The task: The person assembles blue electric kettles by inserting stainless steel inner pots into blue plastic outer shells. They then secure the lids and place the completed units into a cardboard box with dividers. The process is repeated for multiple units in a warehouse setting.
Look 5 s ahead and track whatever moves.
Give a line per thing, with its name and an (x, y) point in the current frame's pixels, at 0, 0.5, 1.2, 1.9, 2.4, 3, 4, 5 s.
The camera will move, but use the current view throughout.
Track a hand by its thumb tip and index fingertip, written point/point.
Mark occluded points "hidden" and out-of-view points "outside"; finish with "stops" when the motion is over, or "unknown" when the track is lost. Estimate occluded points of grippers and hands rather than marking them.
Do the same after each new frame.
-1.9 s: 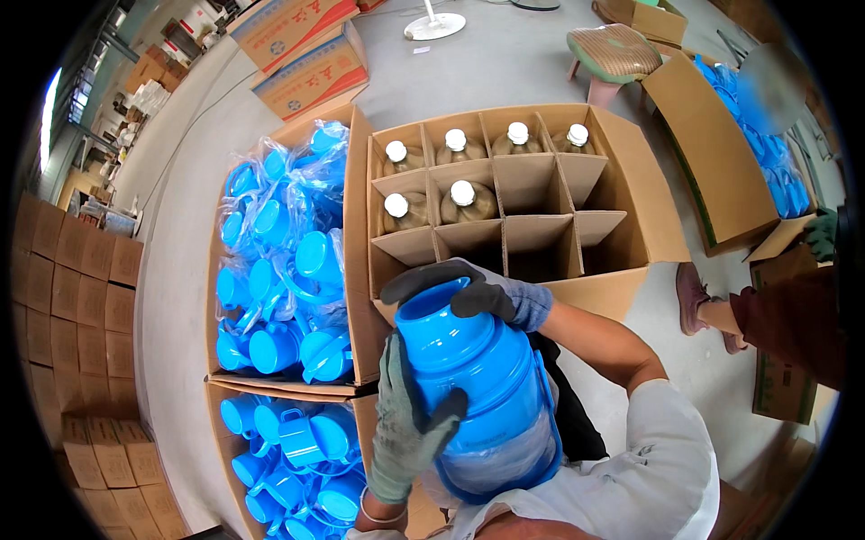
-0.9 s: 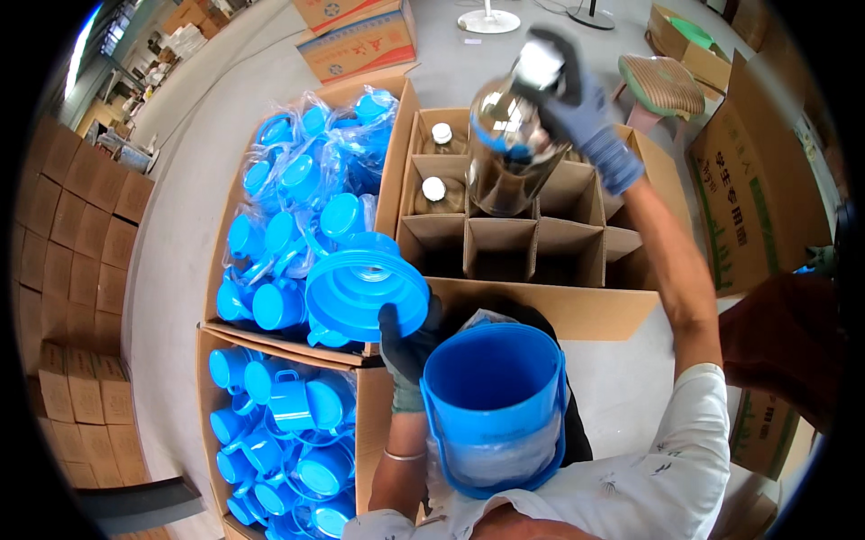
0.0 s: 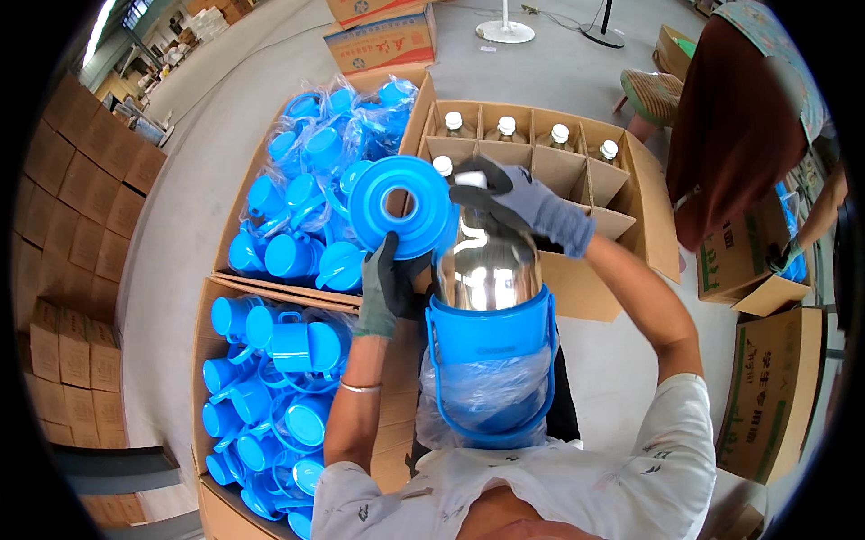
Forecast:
blue thermos shell body: (489, 362) (489, 362) (489, 362) (489, 362) (522, 388) (526, 374) (536, 368) (497, 385)
blue thermos shoulder top: (400, 208) (489, 260) (495, 271) (505, 277) (545, 322) (577, 294) (574, 302) (568, 323)
silver liner with white stopper: (487, 256) (490, 248) (495, 233) (495, 233) (560, 272) (607, 240) hidden hidden
clear plastic bag: (487, 391) (487, 391) (487, 391) (487, 391) (507, 430) (503, 413) (524, 414) (492, 420)
left hand: (392, 234)/(407, 225) (445, 258)/(452, 235) (503, 295)/(447, 247) (473, 298)/(495, 263) (510, 313)/(516, 302) (480, 366)/(504, 348) (538, 424)/(544, 374) (498, 414)/(515, 384)
right hand: (471, 182)/(465, 160) (503, 232)/(487, 209) (515, 242)/(480, 227) (513, 228)/(471, 221) (551, 336)/(507, 253) (585, 267)/(561, 232) (566, 280)/(553, 247) (551, 287)/(545, 261)

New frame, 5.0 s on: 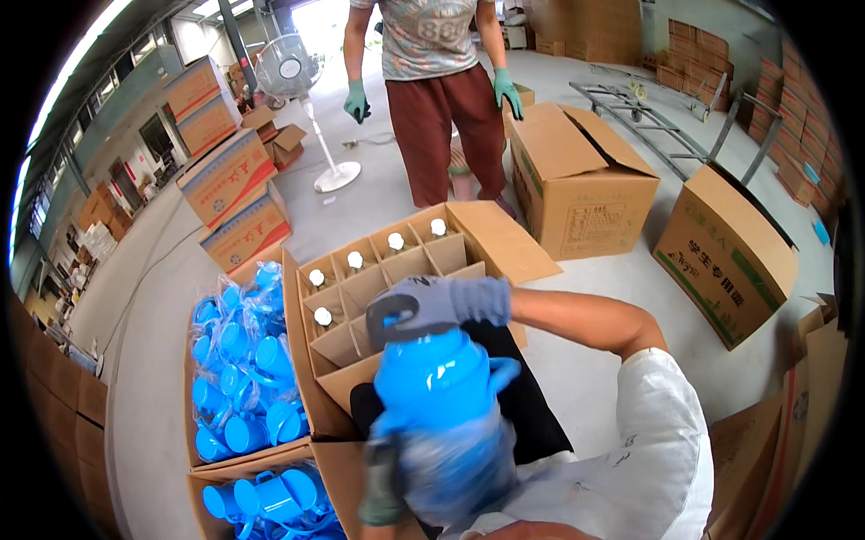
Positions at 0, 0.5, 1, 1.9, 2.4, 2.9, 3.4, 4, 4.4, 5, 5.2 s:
blue thermos shell body: (449, 445) (464, 433) (463, 454) (430, 416) (417, 380) (288, 330) (228, 315) (241, 313) (248, 320) (250, 324) (264, 312)
blue thermos shoulder top: (426, 358) (436, 360) (412, 367) hidden hidden (369, 425) (222, 349) (209, 292) (179, 327) (186, 321) (238, 284)
silver liner with white stopper: hidden hidden (387, 333) hidden hidden hidden (225, 361) (185, 276) (154, 330) (168, 317) (226, 271)
clear plastic bag: (457, 470) (486, 453) (473, 474) (409, 394) (402, 362) (281, 322) (229, 296) (247, 315) (254, 321) (258, 330) (273, 319)
left hand: (431, 450)/(433, 425) (464, 457)/(459, 431) (438, 448)/(456, 416) (364, 409)/(366, 402) (353, 438)/(340, 430) (285, 414)/(283, 401) (250, 372)/(242, 354) (230, 345)/(223, 336) (230, 372)/(219, 360) (219, 357)/(215, 350) (252, 329)/(252, 325)
right hand: (390, 341)/(386, 330) (395, 342)/(391, 333) (388, 364)/(364, 350) (457, 378)/(417, 365) (421, 308)/(415, 295) (346, 263)/(331, 241) (236, 373)/(195, 352) (190, 298)/(181, 268) (253, 280)/(257, 284) (257, 284)/(255, 294) (262, 271)/(261, 286)

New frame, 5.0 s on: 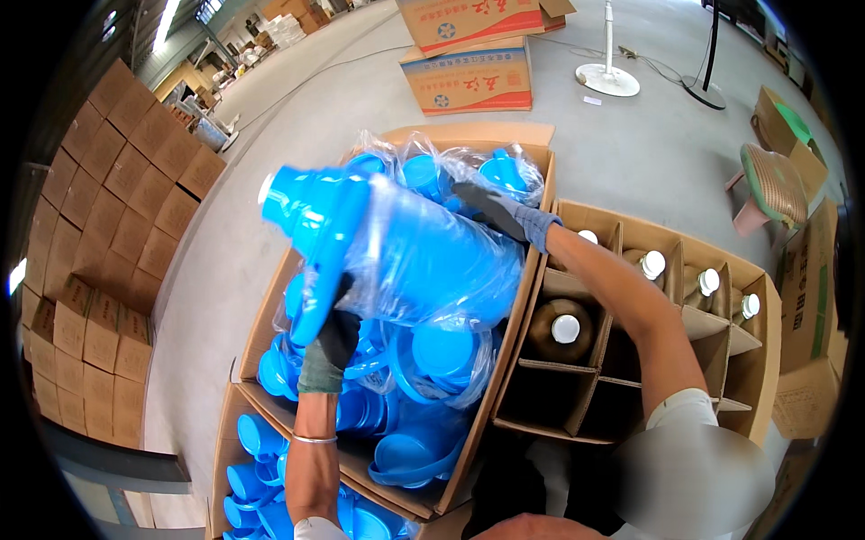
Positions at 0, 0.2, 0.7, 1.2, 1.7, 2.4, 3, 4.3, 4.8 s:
blue thermos shell body: (426, 256) (462, 249) (486, 293) (483, 296) (480, 311) stops
blue thermos shoulder top: (303, 205) (437, 175) (479, 271) (485, 270) (476, 286) stops
silver liner with white stopper: (268, 189) (424, 142) (473, 261) (482, 261) (474, 268) stops
clear plastic bag: (432, 263) (471, 269) hidden hidden hidden hidden hidden hidden hidden
blue thermos shell body: hidden hidden hidden hidden (372, 325) hidden outside outside outside
blue thermos shoulder top: hidden hidden hidden hidden (317, 255) hidden outside (550, 501) outside
blue cup lid: (393, 249) (393, 249) (393, 249) (393, 249) (234, 204) hidden outside (683, 497) (581, 272)
left hand: (340, 292)/(340, 272) (426, 277)/(429, 263) (437, 285)/(434, 280) (461, 216)/(439, 194) (298, 189)/(277, 140) unknown
right hand: (471, 186)/(455, 190) (490, 168)/(471, 183) (489, 242)/(487, 213) (485, 269)/(479, 250) (506, 313)/(518, 264) (697, 513)/(721, 465) unknown

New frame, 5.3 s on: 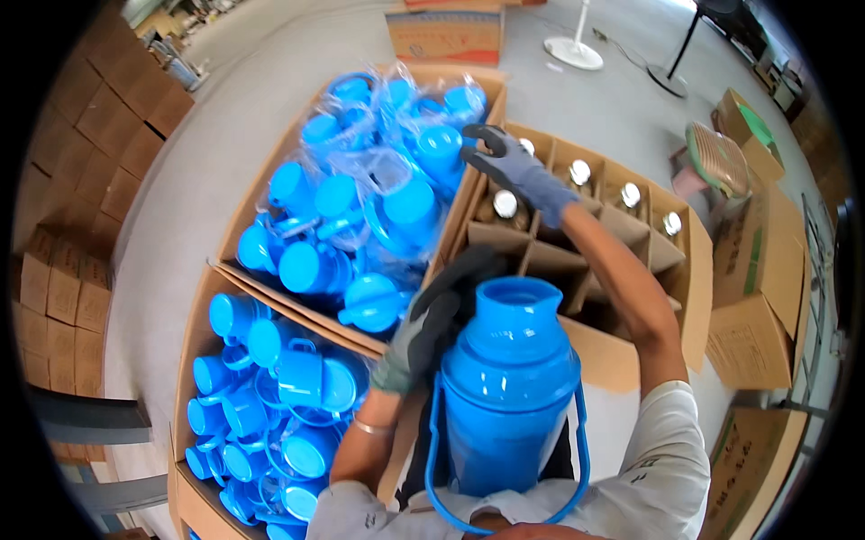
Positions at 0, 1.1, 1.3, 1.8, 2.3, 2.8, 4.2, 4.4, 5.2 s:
blue thermos shell body: (506, 432) (526, 444) (520, 423) stops
blue thermos shoulder top: (514, 337) (567, 353) (565, 317) (482, 257) (500, 255) (441, 265) (557, 361) stops
silver liner with white stopper: (668, 228) (668, 228) (668, 228) (662, 228) (704, 220) (675, 222) (578, 330) stops
left hand: (460, 305)/(486, 257) (504, 354)/(507, 312) (515, 340)/(504, 289) (483, 286)/(482, 272) (503, 282)/(503, 264) (438, 297)/(456, 273) (526, 388)/(550, 361) (523, 383)/(556, 365) (546, 378)/(528, 327)
right hand: (476, 158)/(476, 134) (675, 362)/(681, 314) (597, 310)/(584, 266) (663, 226)/(676, 212) (722, 204)/(743, 188) (770, 145)/(764, 119) (597, 342)/(564, 295) (601, 333)/(557, 293) (587, 333)/(558, 299)

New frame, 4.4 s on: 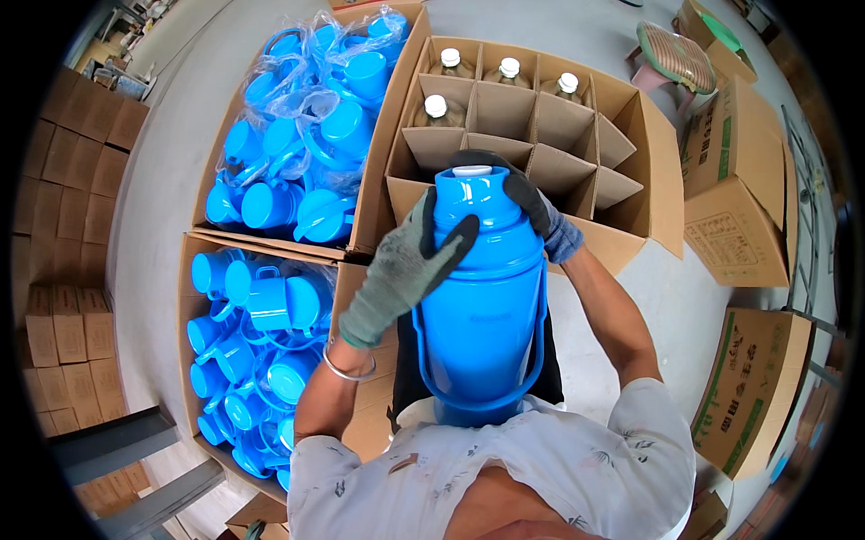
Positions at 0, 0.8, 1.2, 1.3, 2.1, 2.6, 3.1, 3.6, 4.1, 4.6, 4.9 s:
blue thermos shell body: (481, 337) (481, 337) (478, 350) (486, 363) (478, 375) (493, 358) (501, 354) (494, 368) (493, 352) (504, 354) (500, 368)
blue thermos shoulder top: (476, 219) (484, 221) (479, 225) (499, 242) (537, 227) (538, 229) (545, 236) (537, 258) (511, 244) (521, 247) (521, 262)
silver liner with white stopper: (472, 171) (472, 171) (477, 179) (504, 192) (568, 186) (566, 193) (564, 202) (562, 210) (551, 214) (541, 217) (535, 219)
left hand: (452, 252)/(474, 223) (468, 238)/(440, 194) (435, 226)/(428, 190) (452, 230)/(455, 198) (426, 327)/(465, 344) (487, 363)/(506, 339) (488, 364)/(494, 326) (465, 361)/(475, 324) (500, 378)/(507, 348) (528, 398)/(539, 361) (497, 414)/(505, 367)
right hand: (510, 180)/(468, 161) (500, 186)/(470, 166) (486, 224)/(492, 170) (510, 257)/(518, 169) (548, 204)/(528, 153) (522, 195)/(514, 162) (529, 216)/(511, 174) (524, 220)/(501, 181) (500, 218)/(486, 184) (499, 227)/(497, 183) (520, 248)/(503, 190)

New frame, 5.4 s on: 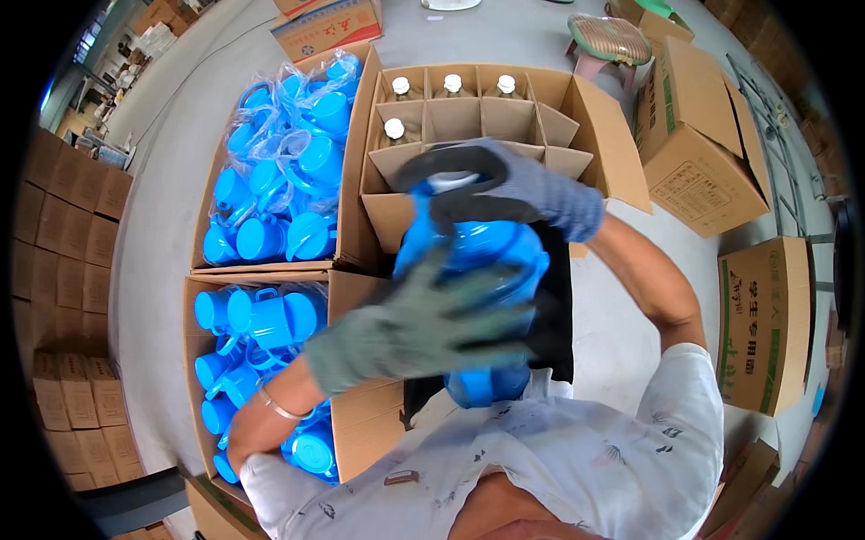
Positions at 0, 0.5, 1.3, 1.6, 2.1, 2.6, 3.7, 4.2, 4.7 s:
blue thermos shell body: (484, 331) (468, 244) (532, 260) (505, 255) (458, 253) (412, 224) (435, 262) (427, 257) (269, 136)
blue thermos shoulder top: (466, 229) (465, 314) (462, 389) (452, 384) hidden hidden hidden hidden (319, 140)
silver liner with white stopper: (453, 181) (437, 310) (422, 419) hidden hidden hidden hidden hidden (341, 130)
clear plastic bag: (286, 144) (286, 144) (286, 144) (286, 144) (286, 144) (296, 158) (381, 243) (399, 228) (257, 138)
left hand: (469, 341)/(498, 312) (355, 250)/(355, 239) (449, 309)/(442, 297) (443, 264)/(449, 244) (369, 263)/(376, 244) (293, 159)/(286, 136) (347, 326)/(350, 304) (401, 334)/(370, 315) (264, 184)/(275, 169)
right hand: (438, 210)/(409, 182) (578, 189)/(563, 156) (561, 170)/(570, 178) (513, 168)/(516, 168) (425, 162)/(414, 167) (405, 162)/(380, 168) (528, 297)/(509, 283) (481, 262)/(481, 219) (301, 158)/(294, 83)

